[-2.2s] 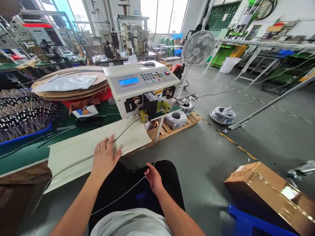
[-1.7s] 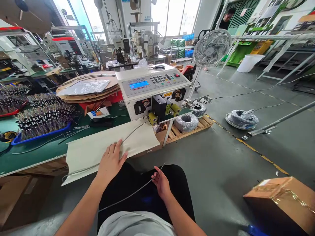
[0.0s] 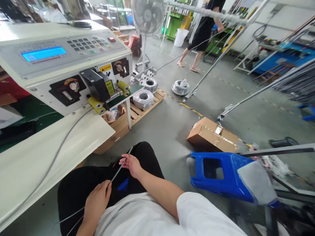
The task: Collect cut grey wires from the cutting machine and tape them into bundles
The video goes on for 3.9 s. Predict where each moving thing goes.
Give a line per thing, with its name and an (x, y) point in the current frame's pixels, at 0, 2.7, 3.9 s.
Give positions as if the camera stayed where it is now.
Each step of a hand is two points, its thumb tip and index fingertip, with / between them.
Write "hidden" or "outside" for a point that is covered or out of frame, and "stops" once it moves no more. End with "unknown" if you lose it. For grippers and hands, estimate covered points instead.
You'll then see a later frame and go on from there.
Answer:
left hand: (110, 185)/(110, 185) (103, 200)/(106, 189) (112, 186)/(113, 188)

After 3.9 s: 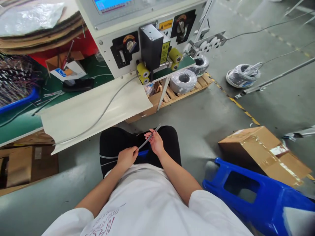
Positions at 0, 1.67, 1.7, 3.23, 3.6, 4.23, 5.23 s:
bundle of cut grey wires: (141, 147) (143, 149) (143, 149) (131, 152) (139, 150) (143, 148) (141, 145)
left hand: (138, 151)/(137, 153) (134, 151)/(133, 151) (134, 151)/(133, 151) (125, 126)/(120, 116) unknown

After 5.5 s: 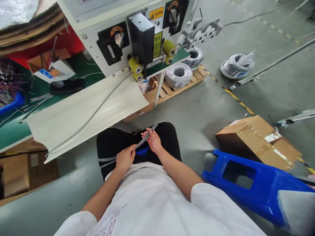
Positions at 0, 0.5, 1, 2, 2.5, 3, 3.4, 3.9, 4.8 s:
bundle of cut grey wires: (139, 144) (133, 154) (130, 155) (137, 147) (129, 151) (131, 153) (132, 152) (131, 154) (137, 146)
left hand: (134, 150)/(137, 146) (116, 121)/(113, 109) (111, 120)/(103, 108) (136, 150)/(134, 151) unknown

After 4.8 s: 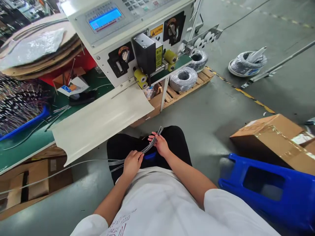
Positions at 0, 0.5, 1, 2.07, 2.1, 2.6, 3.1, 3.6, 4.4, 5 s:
bundle of cut grey wires: (145, 150) (144, 151) (149, 148) (139, 156) (138, 156) (139, 155) (143, 150) (144, 150) (145, 151) (138, 156)
left hand: (142, 155)/(142, 155) (146, 153)/(146, 147) (148, 151)/(148, 147) (116, 118)/(108, 108) (116, 120)/(109, 109) (129, 148)/(129, 148) (140, 153)/(139, 155) (141, 153)/(140, 152) (139, 148)/(143, 142) (120, 123)/(111, 111)

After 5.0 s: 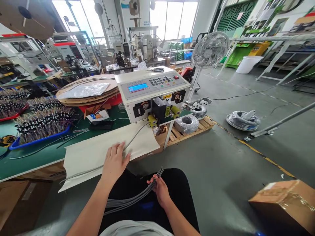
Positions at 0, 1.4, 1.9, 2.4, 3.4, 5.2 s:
bundle of cut grey wires: (135, 199) (142, 192) (133, 199) (139, 198) (135, 198) (131, 200)
left hand: (129, 155)/(125, 143) (141, 196)/(139, 199) unknown

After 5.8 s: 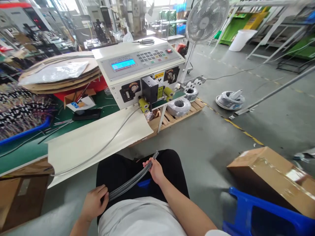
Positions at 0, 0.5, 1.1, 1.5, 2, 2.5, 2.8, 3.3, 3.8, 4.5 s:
bundle of cut grey wires: (129, 184) (130, 185) (139, 176) (139, 176) (130, 185) (132, 183) (133, 179) (148, 168) (129, 184) (141, 172)
left hand: (106, 193)/(106, 198) (119, 144)/(112, 135) (135, 178)/(133, 182) (136, 177)/(133, 181) (109, 194)/(111, 190) (112, 191)/(112, 193) (117, 184)/(117, 185) (144, 165)/(149, 158) (120, 148)/(115, 142) (139, 173)/(138, 175)

